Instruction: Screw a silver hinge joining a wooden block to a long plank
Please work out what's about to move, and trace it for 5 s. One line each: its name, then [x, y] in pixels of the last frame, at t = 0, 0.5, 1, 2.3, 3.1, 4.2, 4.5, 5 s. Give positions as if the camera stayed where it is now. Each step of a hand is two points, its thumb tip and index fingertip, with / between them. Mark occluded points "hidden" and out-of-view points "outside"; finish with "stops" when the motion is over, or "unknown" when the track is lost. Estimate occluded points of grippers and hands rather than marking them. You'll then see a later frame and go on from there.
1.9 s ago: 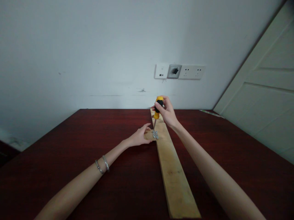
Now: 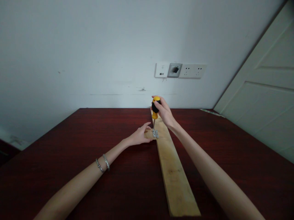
yellow and black screwdriver: [155, 112] [156, 114] [156, 113] [157, 112] [158, 112] [157, 112] [157, 112] [160, 109]
left hand: [152, 141]/[152, 123] [152, 140]/[152, 123] [152, 140]/[152, 123] [152, 141]/[152, 123] [151, 141]/[154, 131] stops
right hand: [155, 102]/[152, 98] [150, 105]/[157, 100] [155, 101]/[153, 98] [153, 105]/[156, 98] [154, 104]/[157, 98] [153, 104]/[156, 98] [154, 104]/[156, 98] [158, 101]/[159, 93]

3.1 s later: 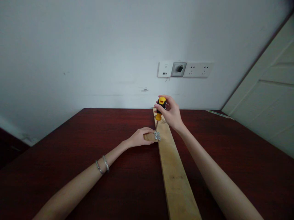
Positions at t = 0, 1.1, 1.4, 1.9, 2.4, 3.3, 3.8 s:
right hand: [156, 105]/[159, 98] [155, 105]/[158, 99] [155, 105]/[158, 98] [159, 102]/[161, 93] [156, 105]/[158, 96] [154, 108]/[158, 99] [153, 112]/[160, 101]

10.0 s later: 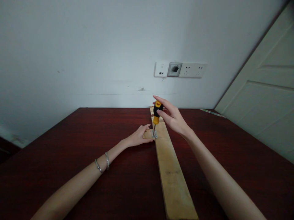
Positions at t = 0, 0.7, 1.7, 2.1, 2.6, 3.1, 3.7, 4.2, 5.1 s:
yellow and black screwdriver: [156, 117] [155, 117] [155, 118] [156, 118] [156, 118] [156, 118] [156, 118] [160, 114] [166, 111]
left hand: [152, 141]/[152, 125] [152, 141]/[152, 127] [153, 141]/[152, 126] [153, 141]/[152, 128] [152, 141]/[152, 126] [152, 141]/[153, 133] [152, 141]/[154, 134] [152, 141]/[153, 133] [152, 142]/[152, 129]
right hand: [158, 112]/[153, 97] [156, 111]/[153, 102] [158, 111]/[154, 101] [152, 114]/[155, 102] [153, 113]/[156, 101] [153, 113]/[155, 100] [152, 113]/[156, 102] [157, 108]/[164, 98] [164, 103]/[171, 92]

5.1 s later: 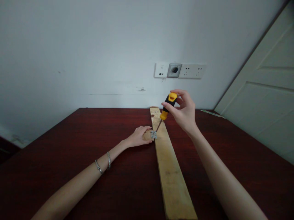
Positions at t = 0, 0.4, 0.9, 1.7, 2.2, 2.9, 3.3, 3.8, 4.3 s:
yellow and black screwdriver: [165, 111] [166, 111] [167, 110] [182, 104] [177, 106] [168, 110] [165, 110] [163, 110] [162, 112]
left hand: [152, 143]/[152, 129] [152, 144]/[152, 129] [151, 142]/[150, 126] [175, 171]/[162, 156] [185, 174]/[162, 153] [181, 174]/[160, 153] stops
right hand: [164, 104]/[170, 93] [164, 103]/[171, 93] [166, 102]/[172, 91] [181, 93]/[189, 82] [176, 95]/[183, 84] [167, 100]/[173, 91] [164, 101]/[169, 93] [161, 103]/[166, 93] [160, 104]/[164, 94]

